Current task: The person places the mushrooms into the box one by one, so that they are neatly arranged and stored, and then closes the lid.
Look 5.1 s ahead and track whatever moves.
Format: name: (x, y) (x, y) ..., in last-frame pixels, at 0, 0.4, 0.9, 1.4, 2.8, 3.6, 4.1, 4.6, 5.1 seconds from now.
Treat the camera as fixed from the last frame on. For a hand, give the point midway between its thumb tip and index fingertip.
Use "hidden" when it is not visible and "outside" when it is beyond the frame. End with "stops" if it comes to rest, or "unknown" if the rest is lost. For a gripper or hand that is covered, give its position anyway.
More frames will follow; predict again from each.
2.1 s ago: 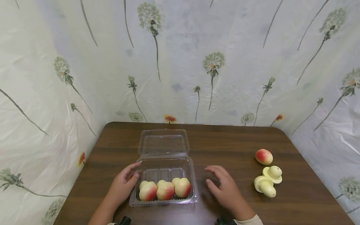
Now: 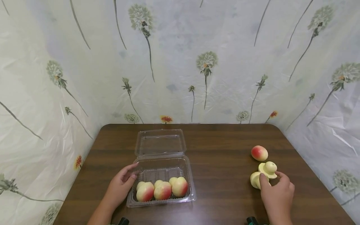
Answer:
yellow toy mushroom with red-tinged cap: (258, 181) (258, 181) (260, 181) (258, 180) (241, 177) (231, 179) (225, 179) (221, 178) (213, 172)
right hand: (274, 170) (272, 172) (271, 173) (265, 173) (244, 170) (234, 171) (228, 170) (225, 170) (218, 167)

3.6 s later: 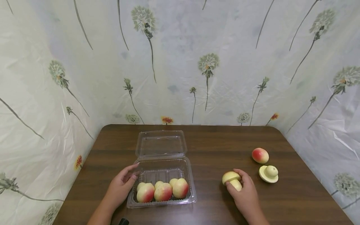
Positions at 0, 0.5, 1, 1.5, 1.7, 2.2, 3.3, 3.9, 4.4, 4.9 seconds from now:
yellow toy mushroom with red-tinged cap: (232, 181) (226, 180) (223, 179) (214, 173) (210, 173) (197, 165) (172, 164) (164, 165) (156, 165) (150, 166)
right hand: (235, 173) (229, 172) (226, 171) (218, 168) (214, 167) (202, 162) (177, 160) (170, 161) (162, 161) (157, 162)

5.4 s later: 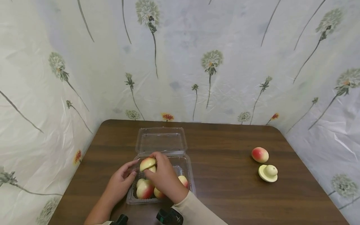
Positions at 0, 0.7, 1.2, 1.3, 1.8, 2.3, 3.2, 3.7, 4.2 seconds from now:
right hand: (155, 162) (156, 162) (156, 163) (156, 163) (156, 164) (157, 164) (157, 172) (166, 169) (182, 172)

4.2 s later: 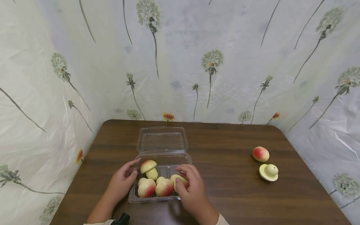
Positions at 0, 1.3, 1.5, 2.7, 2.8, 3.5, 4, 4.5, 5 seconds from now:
right hand: (183, 171) (214, 171) (220, 171) (247, 169) (249, 169) (262, 171) (270, 171) (274, 170) (279, 168)

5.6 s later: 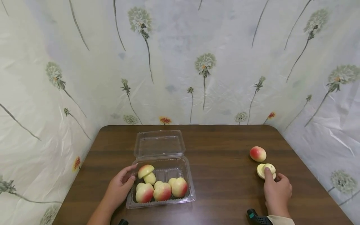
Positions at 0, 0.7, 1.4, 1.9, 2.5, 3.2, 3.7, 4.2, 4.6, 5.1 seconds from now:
yellow toy mushroom with red-tinged cap: (267, 171) (266, 171) (264, 170) (266, 170) (264, 170) (257, 168) (249, 168) (246, 169) (245, 169) (241, 168)
right hand: (278, 168) (274, 169) (273, 169) (273, 169) (270, 169) (264, 167) (256, 166) (253, 166) (252, 166) (248, 164)

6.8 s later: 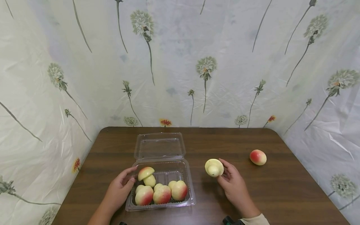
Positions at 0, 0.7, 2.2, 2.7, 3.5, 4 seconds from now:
yellow toy mushroom with red-tinged cap: (214, 168) (201, 164) (174, 160) (166, 164) (163, 171) (164, 174)
right hand: (222, 165) (209, 161) (183, 155) (175, 158) (173, 164) (172, 166)

